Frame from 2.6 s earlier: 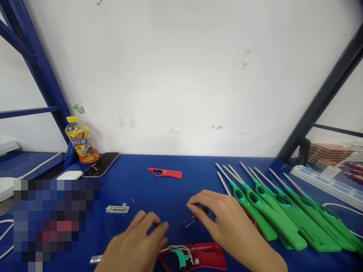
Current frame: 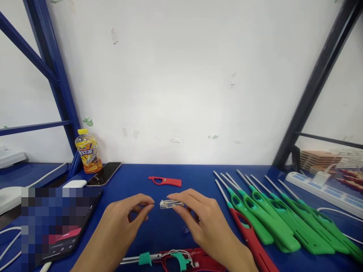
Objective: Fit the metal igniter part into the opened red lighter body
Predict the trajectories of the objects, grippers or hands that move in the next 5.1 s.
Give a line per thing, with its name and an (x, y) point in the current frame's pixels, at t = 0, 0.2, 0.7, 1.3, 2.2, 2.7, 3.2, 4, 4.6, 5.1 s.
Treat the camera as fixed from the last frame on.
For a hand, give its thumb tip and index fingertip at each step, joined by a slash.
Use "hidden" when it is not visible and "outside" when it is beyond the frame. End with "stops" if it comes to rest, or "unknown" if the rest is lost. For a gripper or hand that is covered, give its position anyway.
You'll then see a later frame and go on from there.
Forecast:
clear and metal igniter part: (171, 204) (170, 204) (170, 204) (167, 209) (166, 215) (171, 214) (201, 224) (191, 248) (191, 252) (195, 251)
left hand: (150, 203)/(153, 210) (151, 201)/(157, 202) (152, 200)/(155, 203) (164, 202)/(162, 201) (164, 208)/(136, 220) (167, 205)/(149, 216) (175, 225)/(182, 233) (165, 253)/(169, 267) (165, 252)/(167, 268) (160, 248)/(166, 263)
right hand: (176, 204)/(165, 200) (176, 206)/(164, 201) (178, 208)/(169, 209) (181, 206)/(168, 207) (180, 214)/(164, 221) (179, 216)/(164, 209) (204, 241)/(197, 230) (201, 246)/(195, 257) (205, 243)/(194, 253) (200, 246)/(190, 253)

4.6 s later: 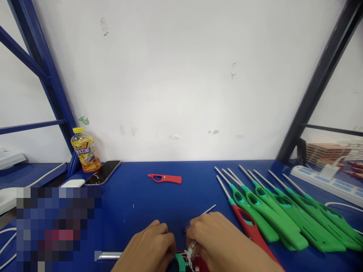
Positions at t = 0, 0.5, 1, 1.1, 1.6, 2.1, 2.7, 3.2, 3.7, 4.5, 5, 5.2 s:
clear and metal igniter part: (192, 249) (196, 248) (191, 264) (190, 266) (190, 259) (187, 253) (187, 253) (199, 226) (196, 224) (194, 229) stops
opened red lighter body with metal nozzle: (179, 261) (178, 259) (175, 257) (175, 256) (174, 257) (174, 257) (175, 256) (179, 254) stops
left hand: (165, 251)/(167, 267) (160, 247)/(166, 262) (155, 245)/(162, 257) (154, 244)/(161, 258) (156, 243)/(162, 257) (155, 247)/(160, 262) (156, 246)/(162, 260) (167, 238)/(177, 243) (167, 230)/(180, 238) (172, 229)/(181, 240) stops
right hand: (206, 242)/(194, 252) (201, 244)/(190, 251) (181, 252)/(186, 254) (178, 250)/(185, 251) (188, 233)/(184, 246) (192, 244)/(179, 243) (188, 241)/(180, 244) (188, 238)/(188, 220) (195, 226)/(188, 229) (194, 232)/(185, 227) stops

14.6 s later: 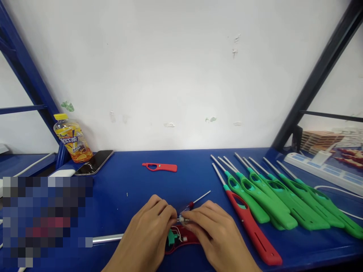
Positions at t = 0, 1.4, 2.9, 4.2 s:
clear and metal igniter part: (185, 221) (190, 225) (188, 228) (189, 229)
left hand: (165, 212)/(174, 228) (158, 240)/(170, 239) (161, 238)/(171, 241) (161, 236)/(170, 248)
right hand: (188, 218)/(179, 219) (192, 223)/(185, 224) (194, 226)/(183, 228) (194, 227)/(183, 229)

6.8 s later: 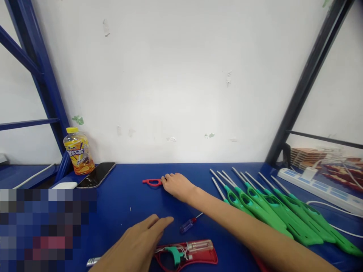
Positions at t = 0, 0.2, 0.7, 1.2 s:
red lighter cover half: (160, 182) (164, 185) (189, 250) (185, 254)
left hand: (144, 248)/(169, 222) (139, 220)/(155, 208) (146, 251)/(162, 241) (143, 250)/(156, 256)
right hand: (163, 196)/(162, 186) (169, 196)/(167, 185) (208, 251)/(195, 249) (197, 266)/(184, 249)

